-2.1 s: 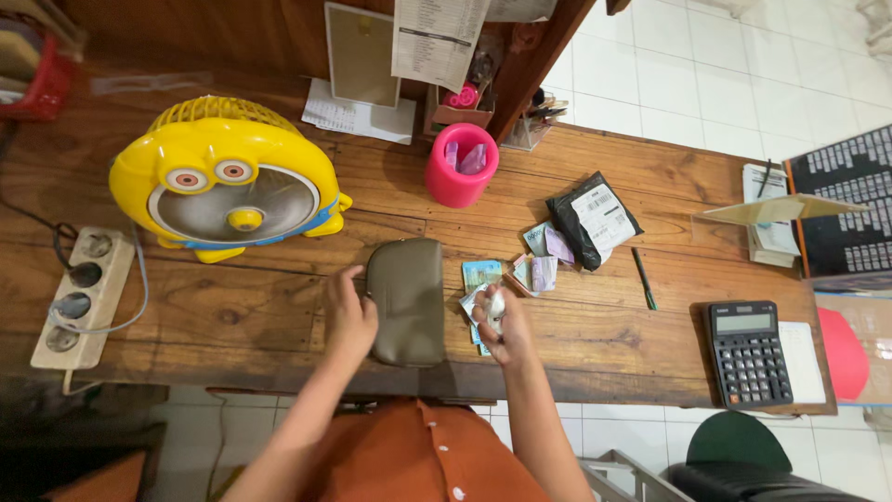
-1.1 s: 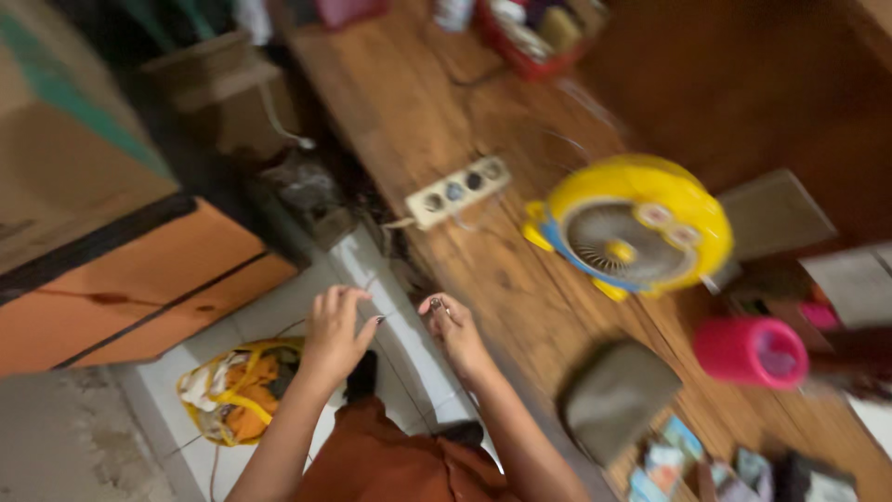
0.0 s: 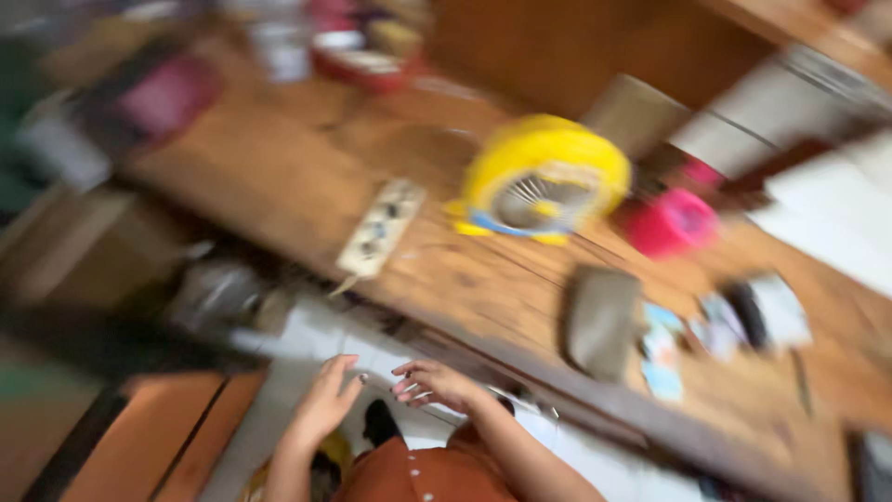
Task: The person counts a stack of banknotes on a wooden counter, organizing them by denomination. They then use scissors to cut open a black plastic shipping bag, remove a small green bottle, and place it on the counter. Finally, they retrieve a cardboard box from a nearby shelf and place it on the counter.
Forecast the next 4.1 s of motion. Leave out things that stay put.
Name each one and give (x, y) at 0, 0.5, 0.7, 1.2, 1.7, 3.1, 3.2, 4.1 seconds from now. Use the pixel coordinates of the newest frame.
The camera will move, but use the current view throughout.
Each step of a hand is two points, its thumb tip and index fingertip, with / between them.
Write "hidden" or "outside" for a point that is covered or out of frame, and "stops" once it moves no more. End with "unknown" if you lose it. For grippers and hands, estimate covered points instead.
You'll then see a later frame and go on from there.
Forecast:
stack of banknotes: (661, 351) (661, 351) (661, 351) (670, 361) (677, 360) (680, 360) (684, 361) (663, 338)
left hand: (360, 378)/(352, 356) (609, 397)/(612, 377) (656, 404)/(654, 384) (670, 380)/(666, 368) (682, 369)/(692, 340) (697, 362)/(692, 363) (702, 360)/(696, 362) (694, 339)/(705, 337)
right hand: (411, 375)/(398, 371) (711, 401)/(704, 392) (701, 383)/(704, 385) (670, 379)/(696, 376) (684, 383)/(698, 361) (715, 365)/(714, 366) (718, 368)/(722, 364) (752, 359)/(755, 357)

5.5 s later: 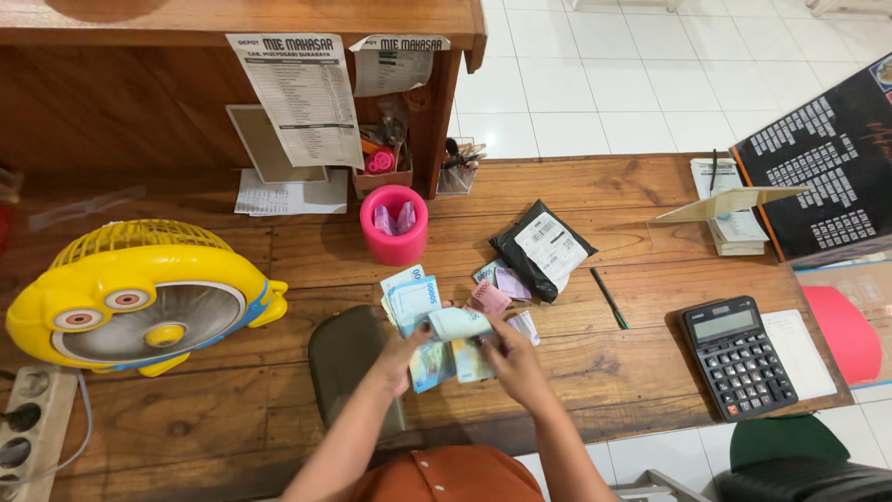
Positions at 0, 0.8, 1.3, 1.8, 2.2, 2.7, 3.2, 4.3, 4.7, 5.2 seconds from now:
stack of banknotes: (421, 325) (404, 340) (413, 326) (437, 322) (398, 322) (373, 341) (407, 325) (428, 332) (368, 326) (439, 324)
blue banknote: (486, 275) (486, 275) (491, 269) (476, 320) hidden hidden hidden hidden hidden hidden
pink banknote: (489, 300) (489, 300) (489, 300) (489, 300) (489, 300) (489, 300) (464, 301) (417, 354) (370, 329) hidden
left hand: (432, 329)/(442, 308) (417, 336)/(429, 321) (432, 324)/(432, 307) (429, 298)/(453, 300) (397, 306)/(412, 293) (379, 326)/(392, 321) (428, 325)/(425, 298) (434, 323)/(441, 312) (359, 309)/(382, 299) (433, 324)/(437, 303)
right hand: (483, 340)/(482, 318) (497, 267)/(484, 251) (511, 255)/(512, 252) (483, 289)/(478, 280) (415, 335)/(429, 300) (450, 339)/(453, 319) (496, 296)/(495, 293) (436, 313)/(442, 308) (425, 365)/(430, 340) (453, 340)/(447, 330)

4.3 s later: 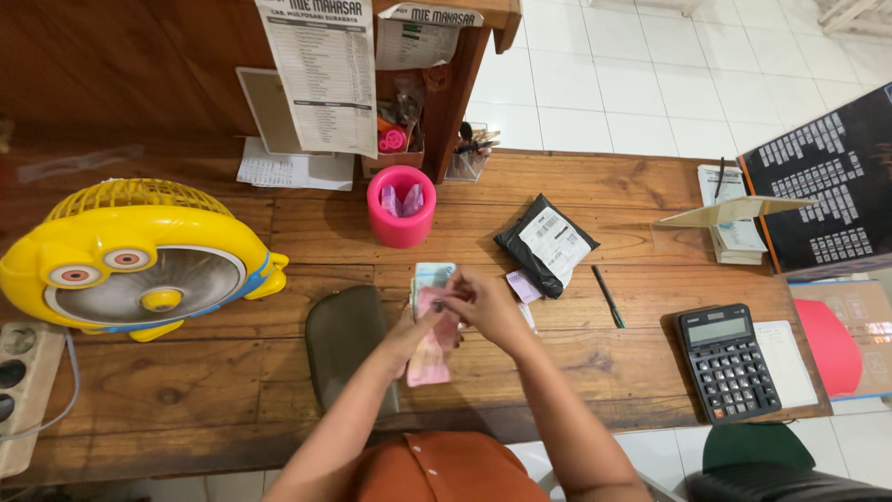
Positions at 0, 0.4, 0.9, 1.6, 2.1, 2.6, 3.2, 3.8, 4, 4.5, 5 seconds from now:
stack of banknotes: (432, 318) (369, 306) (443, 311) (434, 351) (506, 374) (529, 370) (549, 371) (550, 365) (548, 366) (535, 366) (514, 383)
black calculator: (729, 364) (729, 364) (729, 364) (729, 364) (733, 361) (703, 355) (712, 351) stops
pink banknote: (432, 339) (380, 307) hidden hidden hidden hidden hidden hidden hidden hidden hidden
left hand: (438, 309)/(444, 299) (362, 288)/(385, 280) (438, 310)/(442, 289) (452, 340)/(461, 340) (523, 369)/(533, 366) (550, 362)/(557, 359) (569, 367)/(576, 363) (571, 361)/(576, 357) (567, 360)/(573, 356) (548, 369)/(560, 357) (509, 391)/(522, 384)
right hand: (444, 299)/(450, 295) (425, 350)/(431, 326) (454, 328)/(449, 317) (521, 345)/(531, 306) (681, 412)/(690, 373) (716, 428)/(735, 398) (710, 396)/(710, 362) (715, 408)/(719, 377) (700, 408)/(703, 374) (664, 395)/(692, 369) (556, 369)/(558, 357)

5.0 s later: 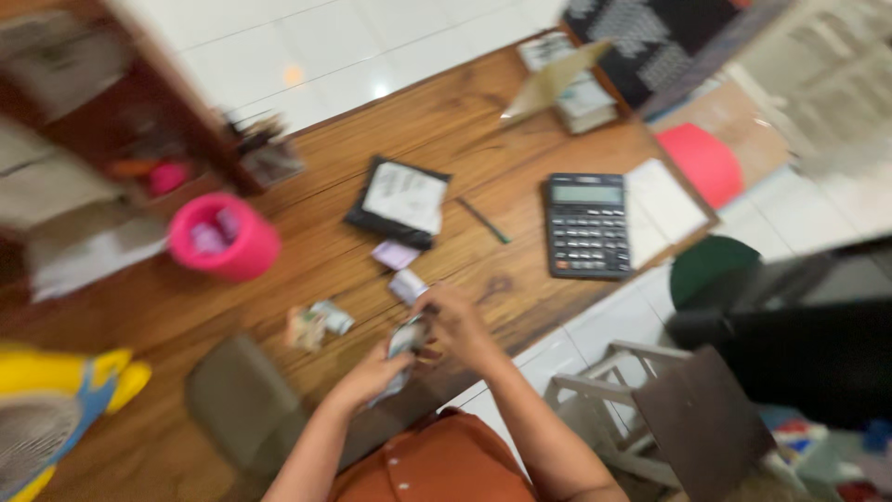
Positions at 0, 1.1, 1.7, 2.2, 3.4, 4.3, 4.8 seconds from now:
stack of banknotes: (401, 354) (284, 324) (326, 307) (307, 311) (276, 328) (271, 319) (307, 321)
orange banknote: (304, 328) (320, 305) (322, 334) (324, 344) (329, 371) stops
grey banknote: (332, 317) hidden hidden hidden (322, 310) (329, 317) (312, 313)
left hand: (410, 359)/(422, 346) (316, 328)/(312, 311) (328, 325)/(325, 304) (336, 332)/(336, 317) (288, 333)/(300, 318) (314, 329)/(306, 314) (308, 332)/(332, 324)
right hand: (425, 325)/(420, 315) (337, 281)/(338, 282) (353, 328)/(348, 293) (359, 331)/(360, 330) (328, 317)/(335, 304) (348, 309)/(355, 305) (318, 303)/(322, 300)

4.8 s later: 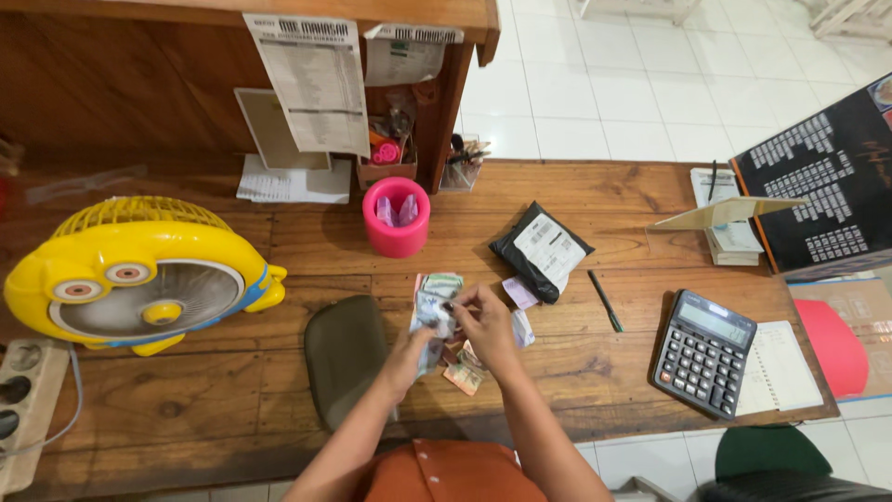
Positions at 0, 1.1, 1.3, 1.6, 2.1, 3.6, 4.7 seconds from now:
stack of banknotes: (433, 318) (439, 298) (444, 300) (454, 301) (429, 310) (419, 327) (408, 320)
purple banknote: (520, 291) (520, 291) (520, 291) (520, 291) (520, 291) (475, 310) (418, 335)
left hand: (429, 328)/(447, 330) (434, 313)/(424, 310) (429, 326)/(424, 316) (437, 337)/(428, 327) (424, 286)/(437, 264) (436, 318)/(436, 308) (410, 288)/(422, 292)
right hand: (454, 306)/(458, 305) (455, 304)/(451, 299) (469, 299)/(464, 286) (479, 289)/(471, 276) (444, 312)/(442, 304) (519, 287)/(513, 283) (441, 331)/(451, 331)

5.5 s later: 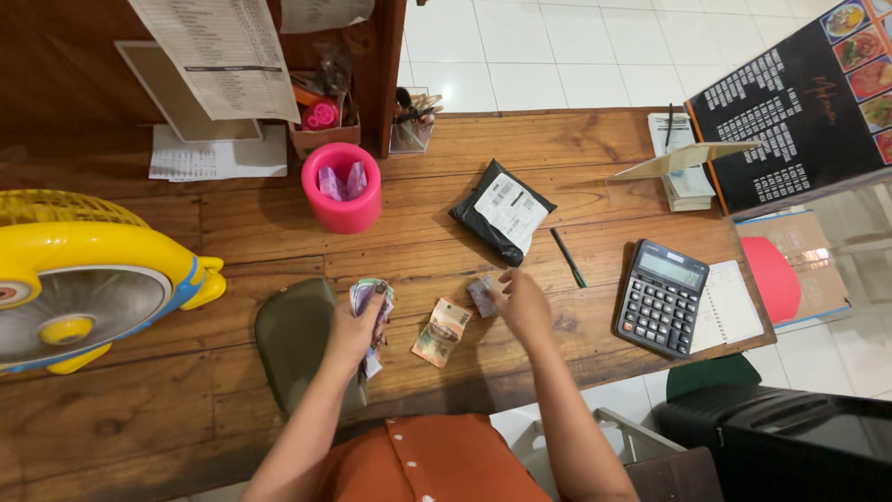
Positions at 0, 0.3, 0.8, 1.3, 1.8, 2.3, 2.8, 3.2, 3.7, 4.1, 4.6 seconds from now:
stack of banknotes: (369, 321) (397, 323) (392, 283) (398, 301) (407, 321) (396, 317) (379, 314) (369, 306) (382, 321) (408, 318) (409, 314)
purple banknote: (484, 296) (478, 291) (423, 286) (422, 307) (413, 317) (398, 309) (384, 308) (385, 323) (392, 339) (419, 333) hidden
left hand: (379, 292)/(385, 313) (415, 312)/(416, 304) (410, 294)/(399, 273) (398, 304)/(393, 282) (382, 290)/(403, 284) (383, 284)/(406, 277) (345, 275)/(392, 275) (357, 275)/(381, 274) (380, 290)/(398, 280) (403, 285)/(422, 278) (412, 304)/(413, 289)
right hand: (493, 291)/(505, 279) (484, 289)/(484, 289) (449, 285)/(440, 268) (435, 304)/(428, 279) (419, 294)/(415, 291) (402, 310)/(405, 304) (406, 322)/(411, 312) (403, 331)/(410, 332) (470, 321)/(478, 314) (456, 293)/(452, 289) (431, 288)/(444, 282)

